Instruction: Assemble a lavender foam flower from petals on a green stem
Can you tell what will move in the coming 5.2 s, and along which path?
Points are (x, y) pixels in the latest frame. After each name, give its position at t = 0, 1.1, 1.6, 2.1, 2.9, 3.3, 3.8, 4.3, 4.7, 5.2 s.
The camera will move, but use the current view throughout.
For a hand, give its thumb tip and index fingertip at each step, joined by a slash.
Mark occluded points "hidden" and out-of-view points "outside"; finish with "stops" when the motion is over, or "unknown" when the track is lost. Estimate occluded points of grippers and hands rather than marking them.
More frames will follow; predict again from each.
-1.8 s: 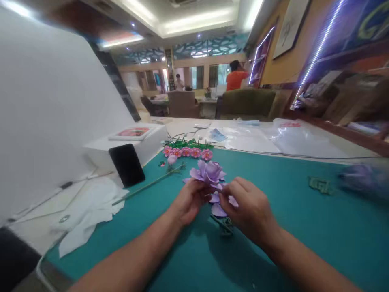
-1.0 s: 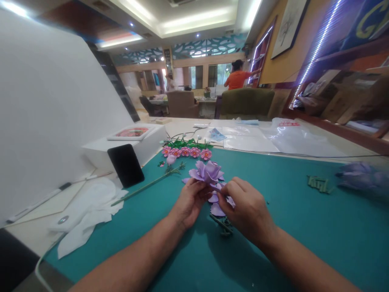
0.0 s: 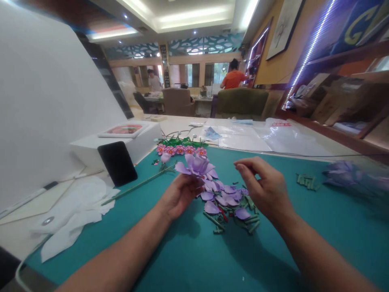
lavender flower head: (196, 167) (194, 168) (194, 170) (195, 173) (196, 174) (197, 176) stops
lavender petal: hidden (228, 194) (231, 184) (225, 188) (231, 184) (217, 188) (213, 190) stops
left hand: (195, 176)/(192, 178) (190, 172)/(194, 177) (190, 173)/(194, 178) (190, 174)/(194, 179) (188, 177)/(194, 182) (191, 178)/(198, 180) (192, 179)/(199, 181) (194, 180)/(200, 185) (196, 181)/(202, 182) (194, 179)/(200, 180)
right hand: (239, 166)/(235, 169) (233, 191)/(232, 195) (230, 181)/(230, 184) (227, 191)/(216, 174) (229, 188)/(230, 188) (224, 187)/(220, 191) (220, 189)/(216, 195) stops

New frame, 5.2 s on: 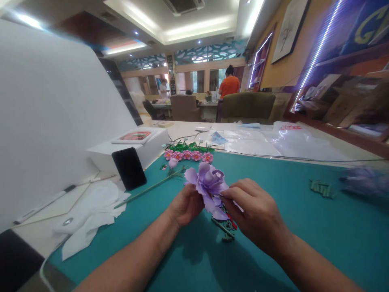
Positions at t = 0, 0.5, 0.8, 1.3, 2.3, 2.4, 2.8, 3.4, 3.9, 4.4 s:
lavender flower head: (207, 182) (206, 180) (206, 180) (207, 181) (205, 195) (205, 195) (214, 212) (205, 189) (206, 184) (212, 189)
left hand: (202, 185)/(208, 185) (203, 182)/(210, 179) (203, 182)/(210, 179) (201, 184)/(208, 183) (199, 192)/(207, 195) unknown
right hand: (226, 195)/(222, 203) (225, 195)/(222, 205) (227, 196)/(223, 208) (226, 196)/(222, 206) (225, 193)/(223, 189) (224, 194)/(223, 189) (226, 186)/(217, 186) (220, 206)/(223, 200) (211, 210)/(213, 215) (211, 210)/(217, 216)

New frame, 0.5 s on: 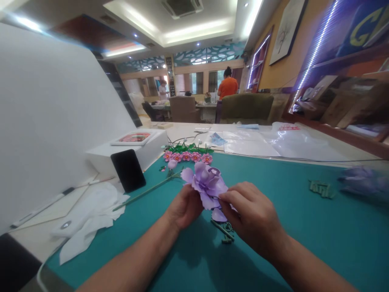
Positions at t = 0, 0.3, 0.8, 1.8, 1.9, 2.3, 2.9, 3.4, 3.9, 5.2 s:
lavender flower head: (205, 182) (205, 182) (206, 182) (204, 197) (204, 197) (213, 213) (204, 191) (205, 186) (211, 190) (217, 191)
left hand: (202, 184)/(209, 181) (202, 183)/(210, 181) (200, 185)/(207, 185) (198, 194)/(206, 197) unknown
right hand: (224, 197)/(221, 207) (225, 198)/(222, 209) (225, 197)/(221, 207) (224, 195)/(222, 190) (223, 196)/(222, 190) (225, 188)/(217, 187) (219, 207)/(222, 202) (210, 212)/(212, 217) (210, 212)/(216, 218) (208, 214)/(217, 214)

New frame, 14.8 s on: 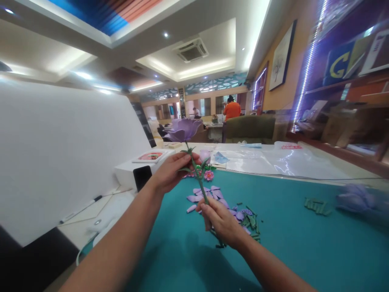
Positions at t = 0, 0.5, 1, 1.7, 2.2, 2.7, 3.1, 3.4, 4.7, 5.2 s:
lavender flower head: (184, 131) (157, 142) (175, 155) (287, 187) (358, 215) (362, 216) (361, 215) (363, 216) (352, 232) hidden
green stem with pink bud: (204, 195) (200, 197) (219, 204) (374, 257) outside outside outside outside hidden hidden
left hand: (193, 156)/(197, 159) (183, 175)/(182, 172) (193, 180)/(195, 175) (205, 201)/(206, 200) (207, 205)/(208, 202) (206, 205)/(208, 202) (206, 206)/(207, 202) (209, 208)/(208, 203) unknown
right hand: (200, 203)/(197, 212) (197, 205)/(196, 214) (217, 213)/(215, 221) (388, 277)/outside outside outside outside outside (220, 197)/(219, 196) (166, 198)/(163, 195)

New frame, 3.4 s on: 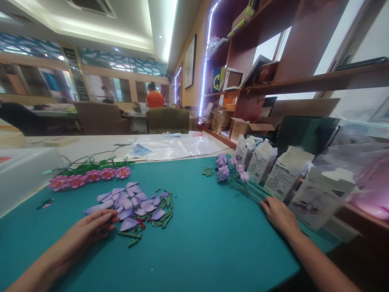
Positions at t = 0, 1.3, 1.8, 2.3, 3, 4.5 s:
lavender flower head: (222, 173) (212, 185) hidden hidden hidden hidden
right hand: (261, 202)/(264, 207) (128, 199)/(129, 197) (12, 245)/(4, 243) outside outside outside

